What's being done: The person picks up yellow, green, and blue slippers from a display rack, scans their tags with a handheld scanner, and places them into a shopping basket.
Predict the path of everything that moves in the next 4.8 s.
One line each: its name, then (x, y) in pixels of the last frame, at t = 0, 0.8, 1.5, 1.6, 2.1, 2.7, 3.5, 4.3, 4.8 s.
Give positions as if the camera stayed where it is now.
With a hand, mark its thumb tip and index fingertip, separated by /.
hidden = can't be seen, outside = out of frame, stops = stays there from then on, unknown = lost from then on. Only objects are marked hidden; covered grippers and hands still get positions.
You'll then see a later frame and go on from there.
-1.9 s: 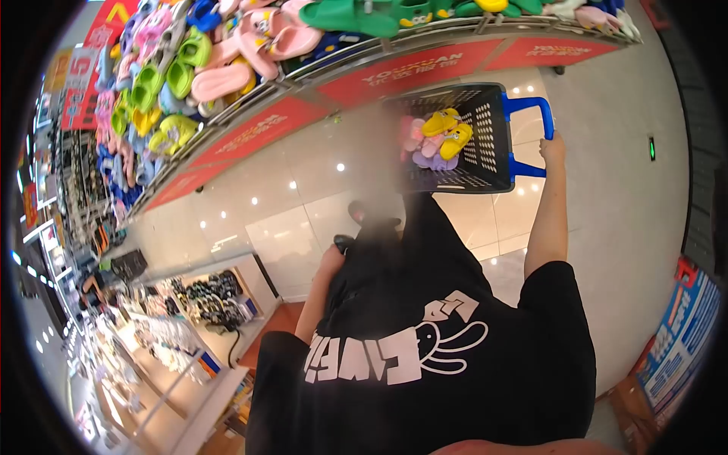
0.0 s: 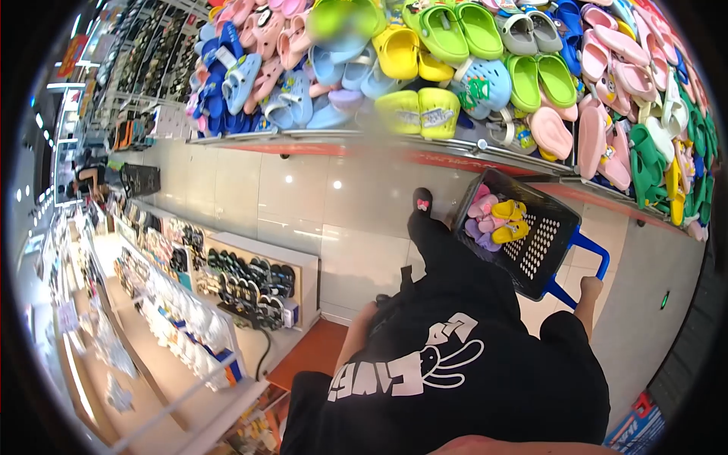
black shopping basket with blue handle: (519, 233) (487, 198) stops
black handheld barcode scanner: (383, 301) (356, 160) (297, 88) (282, 85) (273, 67) (286, 73) (297, 81) (306, 77) (304, 74)
pair of lime green clogs with cartoon charms: (345, 17) (345, 17) (345, 17) (345, 17) outside (346, 25) (327, 12) stops
left hand: (386, 305)/(377, 302) (337, 169)/(339, 162) (278, 97)/(287, 97) (264, 93)/(276, 92) (261, 76)/(274, 73) (281, 73)/(293, 74) (289, 85)/(298, 87) stops
right hand: (585, 281)/(591, 282) (535, 237)/(532, 241) (379, 94)/(390, 95) (347, 53)/(358, 54) (334, 10)/(352, 15) (346, 36)/(362, 36) (360, 87)/(372, 86) (352, 61)/(362, 57) (345, 55)/(349, 57)

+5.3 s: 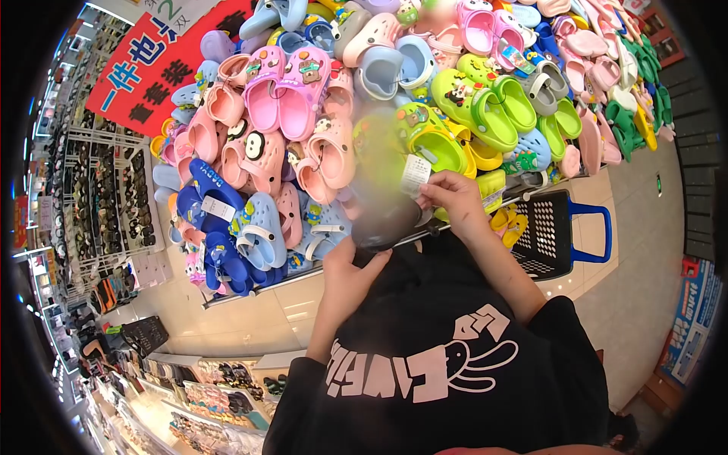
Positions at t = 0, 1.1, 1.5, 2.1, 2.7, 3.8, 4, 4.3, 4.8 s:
black handheld barcode scanner: (382, 226) (365, 222) (361, 232) (388, 246) (509, 276) (500, 300) (474, 287) (455, 286) (447, 285)
pair of lime green clogs with cartoon charms: (407, 146) (407, 146) (406, 142) (402, 142) (583, 240) (537, 255) (507, 277) (498, 261) (513, 244)
left hand: (387, 255)/(378, 244) (371, 248)/(357, 236) (364, 259)/(353, 249) (385, 272)/(375, 263) (505, 298)/(505, 279) (498, 315)/(495, 303) (472, 302)/(467, 290) (452, 300)/(450, 287) (445, 299)/(442, 288)
right hand: (426, 189)/(426, 188) (438, 185)/(445, 182) (406, 155)/(424, 147) (419, 154)/(428, 157) (560, 238)/(550, 240) (545, 259)/(542, 258) (513, 276)/(512, 280) (504, 259)/(504, 264) (498, 256)/(496, 261)

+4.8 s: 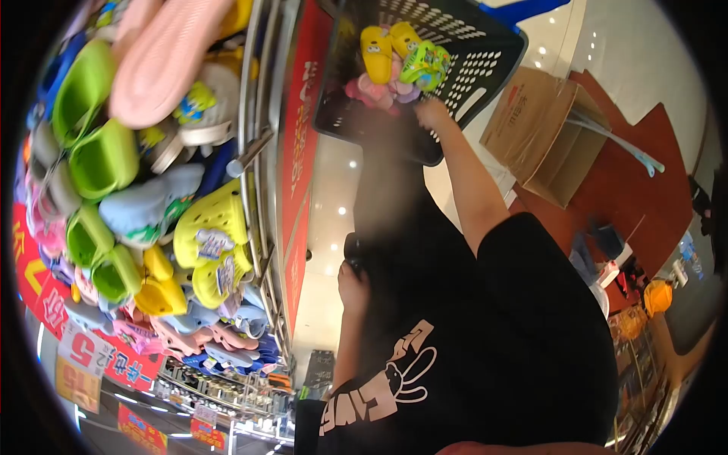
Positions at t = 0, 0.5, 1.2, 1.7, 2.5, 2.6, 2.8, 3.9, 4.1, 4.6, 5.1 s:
black handheld barcode scanner: (354, 251) (367, 280) (380, 298) (367, 338) (290, 407) (285, 408) (280, 401) (272, 403) stops
left hand: (362, 271)/(350, 263) (377, 293)/(365, 287) (393, 306)/(383, 301) (374, 342)/(375, 336) (293, 409)/(288, 403) (289, 410)/(284, 404) (284, 403)/(279, 398) (278, 404)/(273, 400) stops
right hand: (411, 107)/(416, 113) (425, 161)/(428, 161) (481, 184)/(481, 181) (445, 252)/(449, 245) (267, 370)/(269, 363) (266, 380)/(268, 374) (265, 378)/(261, 372) (250, 375)/(253, 371) (250, 374)/(253, 369) (253, 371)/(256, 364) (247, 373)/(255, 367)

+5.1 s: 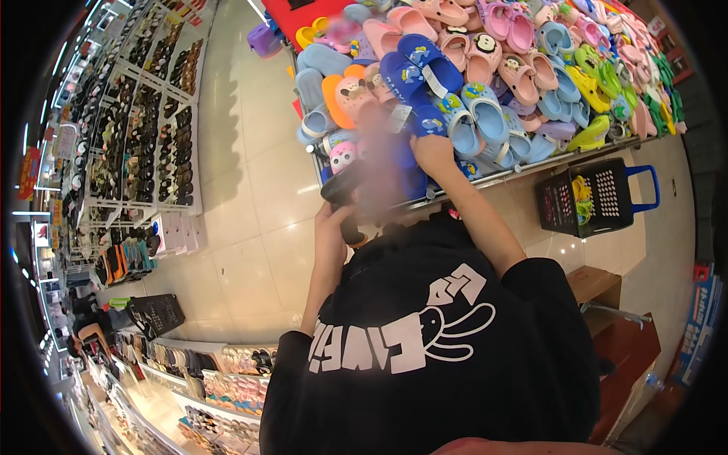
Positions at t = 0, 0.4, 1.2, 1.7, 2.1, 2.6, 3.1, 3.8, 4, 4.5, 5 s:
black handheld barcode scanner: (345, 191) (347, 185) (346, 168) (352, 158) (375, 158) (417, 151) (423, 133) (439, 129) (432, 147) (411, 165) (375, 184)
pair of dark blue cartoon slippers: (417, 134) (449, 105) (424, 89) (440, 98) (440, 98) (440, 98) (440, 98) (440, 98) (440, 98) (438, 109) (437, 103)
left hand: (349, 206)/(351, 195) (351, 199)/(353, 189) (351, 182)/(352, 173) (357, 174)/(358, 167) (378, 172)/(379, 164) (420, 168)/(414, 160) (431, 155)/(424, 140) (442, 146)/(435, 130) (432, 166)/(421, 149) (410, 182)/(401, 171) (375, 205)/(367, 197)
right hand: (410, 138)/(423, 154) (445, 112)/(458, 127) (437, 81)/(444, 78) (457, 74)/(450, 66) (439, 108)/(444, 104) (451, 108)/(446, 89) (447, 105)/(440, 95) (448, 102)/(441, 96) (464, 110)/(457, 105) (454, 129)/(455, 125) (432, 114)/(442, 108)

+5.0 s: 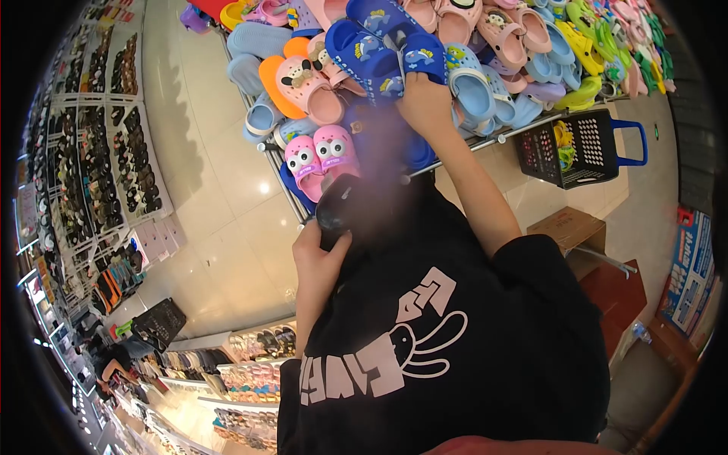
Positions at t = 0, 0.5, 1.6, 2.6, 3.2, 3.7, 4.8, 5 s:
black handheld barcode scanner: (341, 207) (348, 222) (615, 216) (614, 149) (597, 178) (615, 167) (628, 178) (625, 194)
pair of dark blue cartoon slippers: (404, 77) (437, 131) (574, 250) (574, 192) (557, 158) (554, 167) (554, 167) hidden
left hand: (345, 235)/(334, 223) (349, 249)/(341, 235) (612, 232)/(616, 203) (616, 153)/(612, 150) (600, 181)/(595, 181) (617, 173)/(614, 171) (631, 185)/(625, 179) (627, 200)/(621, 193)
right hand: (399, 93)/(411, 85) (466, 120)/(453, 110) (602, 257)/(604, 240) (598, 186)/(597, 184) (573, 172)/(573, 168) (581, 200)/(578, 199) (644, 181)/(640, 182) (650, 166)/(649, 166)

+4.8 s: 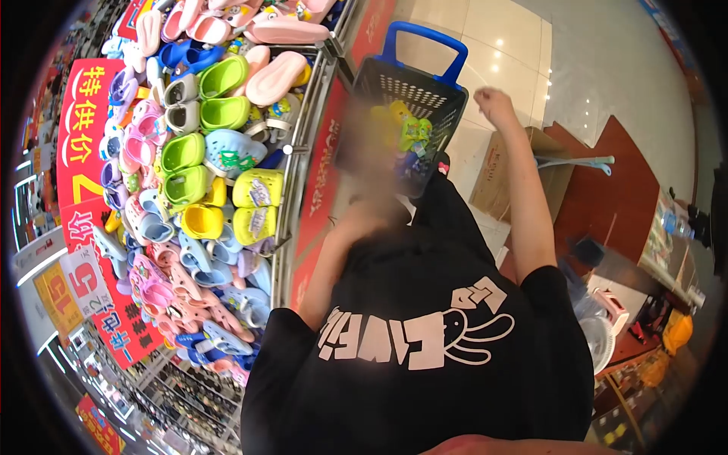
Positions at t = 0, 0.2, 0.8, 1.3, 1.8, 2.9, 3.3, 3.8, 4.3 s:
black shopping basket with blue handle: (404, 123) (401, 118) (397, 121) (403, 146) (407, 157) (401, 174) (403, 197) (388, 211) (372, 228)
black handheld barcode scanner: (384, 212) (425, 205) hidden hidden hidden hidden hidden hidden hidden
left hand: (389, 226)/(388, 212) (427, 220)/(420, 208) (445, 245)/(436, 242) (451, 273)/(442, 263) (454, 284)/(445, 276) (496, 248)/(481, 245) (496, 256)/(483, 258) (459, 310)/(454, 305) (420, 347)/(415, 343)
right hand: (474, 95)/(477, 95) (463, 55)/(469, 48) (464, 54)/(463, 55) (495, 124)/(500, 122) (489, 147)/(501, 155) (417, 99)/(416, 95) (405, 124)/(406, 120) (406, 140)/(410, 135) (407, 149)/(410, 144)

